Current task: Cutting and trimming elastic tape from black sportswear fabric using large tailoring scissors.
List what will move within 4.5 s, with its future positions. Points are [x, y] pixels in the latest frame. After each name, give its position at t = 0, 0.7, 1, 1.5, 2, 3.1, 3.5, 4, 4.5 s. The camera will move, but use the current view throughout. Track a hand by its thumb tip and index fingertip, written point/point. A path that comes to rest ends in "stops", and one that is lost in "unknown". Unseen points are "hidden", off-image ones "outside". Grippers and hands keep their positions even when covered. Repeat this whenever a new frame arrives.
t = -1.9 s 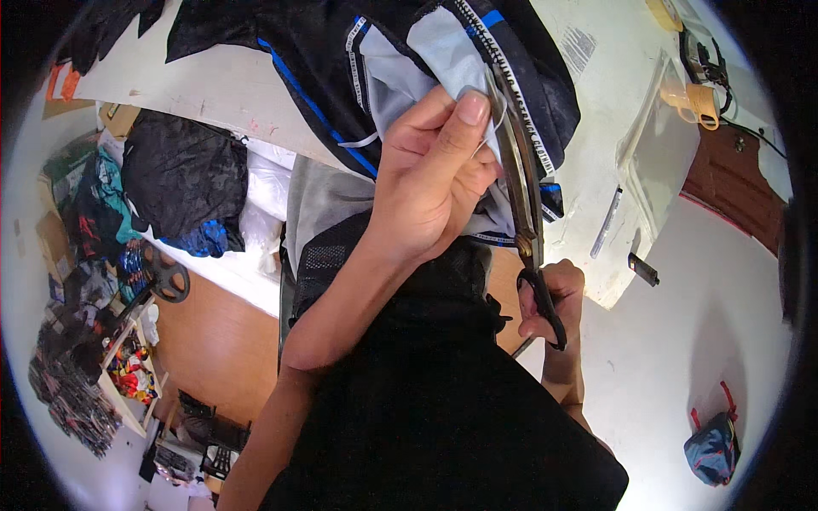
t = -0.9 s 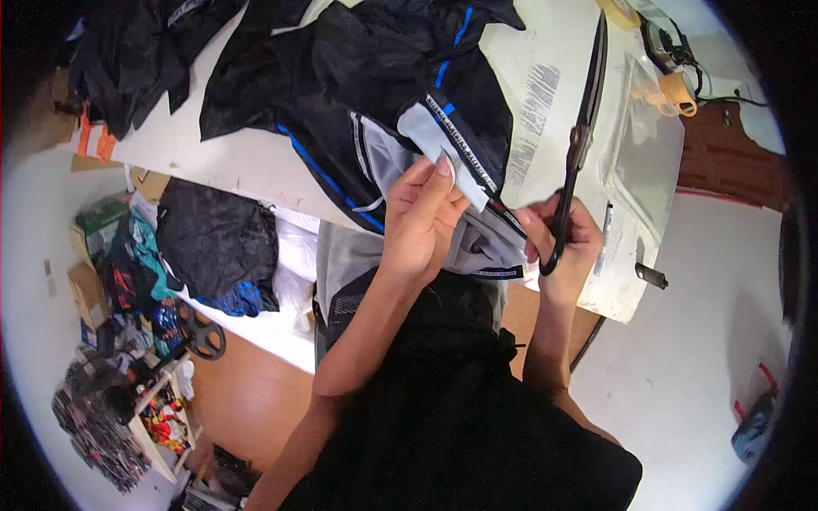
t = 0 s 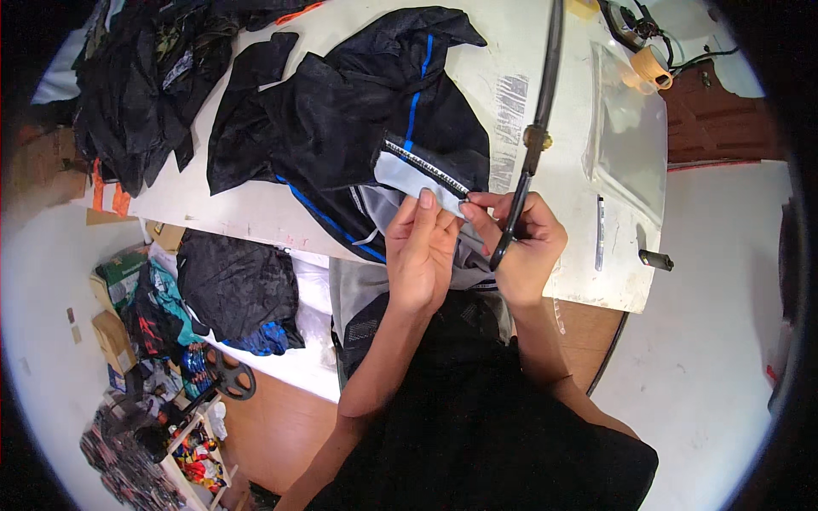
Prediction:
large black-handled tailoring scissors: [536, 141] [610, 230] [573, 182] [564, 159] stops
black sports shirt with blue stripes and elastic tape: [364, 128] [391, 138] [400, 146] [425, 139] [404, 140] [370, 145] [379, 146] [401, 148] [379, 145]
left hand: [419, 197]/[431, 214] [348, 177]/[361, 175] [318, 191]/[333, 161] [319, 160]/[336, 134] [270, 107]/[282, 99] [298, 159]/[295, 147] [362, 248]/[357, 235] [319, 243]/[308, 222] [303, 129]/[308, 94]
right hand: [473, 209]/[494, 214] [581, 269]/[581, 262] [560, 222]/[571, 226] [562, 207]/[576, 192] [539, 227]/[545, 209] [521, 233]/[523, 209] [520, 219]/[536, 187] [538, 222]/[545, 199] [501, 248]/[502, 228]

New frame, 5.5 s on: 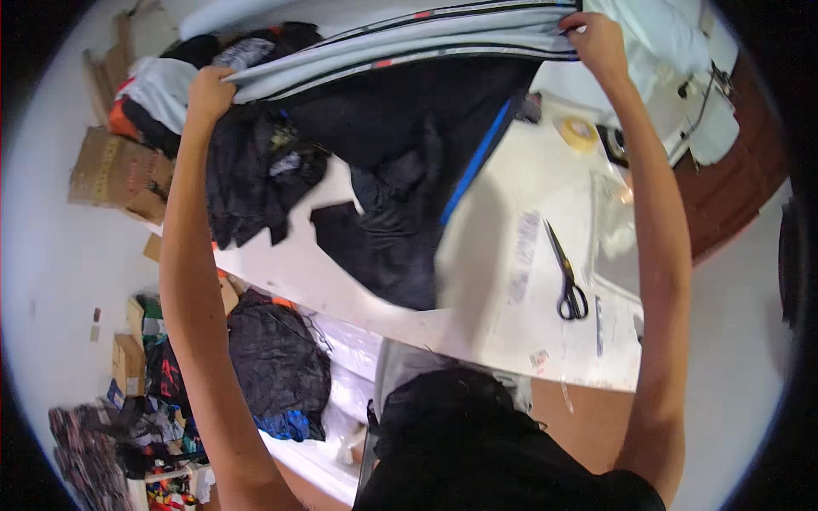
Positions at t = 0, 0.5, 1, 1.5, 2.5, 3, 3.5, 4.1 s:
black sports shirt with blue stripes and elastic tape: [403, 134] [332, 65] [342, 95] [348, 99] [464, 172] [441, 176] [449, 190] [451, 197]

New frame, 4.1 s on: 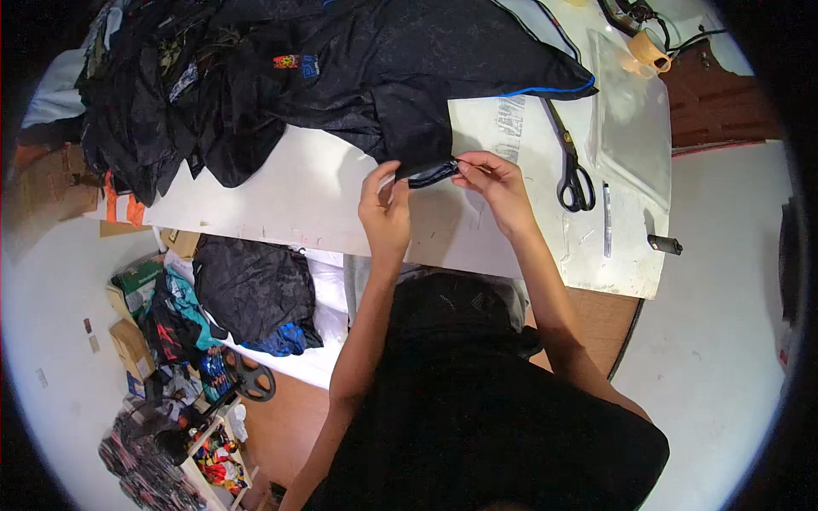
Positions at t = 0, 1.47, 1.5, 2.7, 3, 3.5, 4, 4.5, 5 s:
black sports shirt with blue stripes and elastic tape: [403, 57] [392, 79] [393, 80] [395, 99] [394, 95] [389, 89] [399, 84] [405, 77] [397, 82]
left hand: [404, 181]/[396, 164] [395, 195]/[419, 183] [399, 193]/[425, 183] [381, 193]/[419, 163] [381, 195]/[418, 154] [357, 188]/[399, 147] [365, 190]/[395, 147] [386, 162]/[377, 131] [424, 166]/[391, 124]
right hand: [461, 171]/[455, 163] [458, 169]/[443, 165] [458, 166]/[443, 164] [459, 173]/[475, 154] [475, 167]/[481, 153] [478, 286]/[469, 267] [460, 179]/[463, 165] [576, 190]/[580, 172] [570, 202]/[575, 185]

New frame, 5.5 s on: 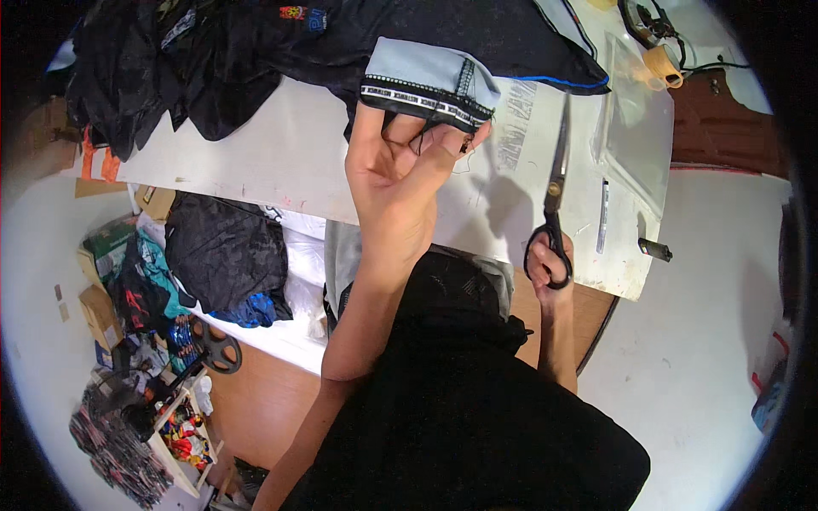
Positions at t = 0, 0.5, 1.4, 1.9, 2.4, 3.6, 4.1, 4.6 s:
large black-handled tailoring scissors: [553, 198] [597, 48] [582, 127] [530, 183] [554, 215] [564, 226] [554, 232] [568, 233]
black sports shirt with blue stripes and elastic tape: [422, 32] [442, 19] [412, 14] [397, 9] [400, 13] [419, 19] [432, 22] [439, 27]
left hand: [457, 133]/[423, 73] [446, 147]/[434, 109] [407, 108]/[406, 74] [411, 96]/[392, 63] [441, 118]/[401, 54] [471, 167]/[424, 60] [487, 148]/[434, 66] [493, 147]/[462, 73]
right hand: [536, 246]/[543, 251] [501, 131]/[545, 128] [474, 237]/[519, 228] [508, 289]/[527, 259] [584, 318]/[573, 272] [622, 316]/[584, 275] [603, 323]/[582, 287] [619, 323]/[586, 288]

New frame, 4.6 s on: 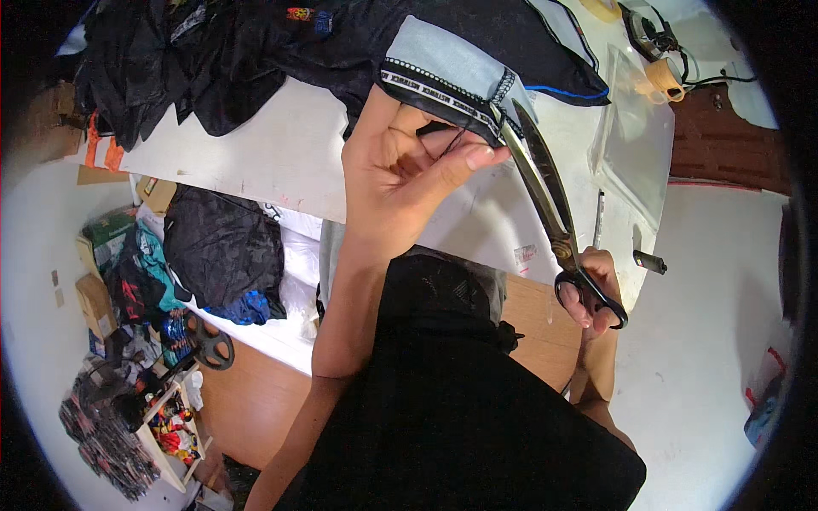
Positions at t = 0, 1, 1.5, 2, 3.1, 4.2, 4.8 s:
black sports shirt with blue stripes and elastic tape: [435, 32] [433, 34] [431, 36] [432, 39] [424, 41] [419, 45] [418, 49]
left hand: [484, 150]/[455, 78] [478, 158]/[449, 70] [464, 178]/[444, 68] [460, 183]/[445, 71] [454, 174]/[435, 68] [445, 150]/[460, 73] [447, 158]/[460, 76]
right hand: [608, 331]/[577, 296] [604, 325]/[572, 274] [594, 330]/[584, 297] [606, 341]/[585, 298] [605, 349]/[586, 311] [610, 334]/[585, 301] [590, 334]/[589, 297]

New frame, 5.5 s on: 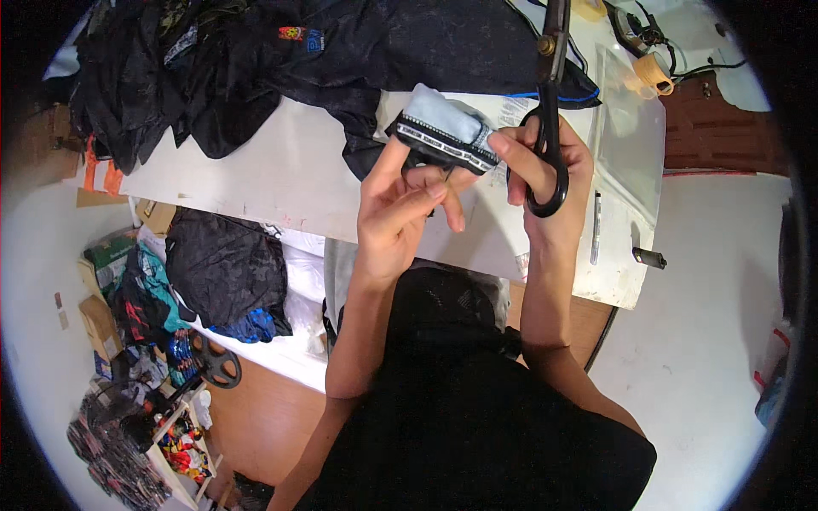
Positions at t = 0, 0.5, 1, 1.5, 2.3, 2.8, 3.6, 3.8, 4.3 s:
large black-handled tailoring scissors: [550, 64] [576, 56] [632, 98] [631, 89] [547, 172] [535, 187] [498, 239] [501, 238] [514, 233]
black sports shirt with blue stripes and elastic tape: [422, 51] [431, 48] [424, 52] [426, 48] [406, 44] [400, 46] [403, 48] [404, 52] [400, 57]
left hand: [436, 186]/[436, 115] [488, 177]/[482, 154] [465, 141]/[466, 136] [464, 148]/[466, 139] [405, 116]/[382, 98] [403, 120]/[391, 93] [370, 139]/[367, 113] [388, 143]/[384, 119] [399, 150]/[397, 129]
right hand: [497, 139]/[522, 141] [519, 119]/[550, 128] [517, 163]/[563, 169] [526, 140]/[558, 151] [552, 290]/[546, 251] [542, 298]/[540, 257] [557, 334]/[531, 294] [557, 331]/[532, 293] [568, 326]/[543, 294]

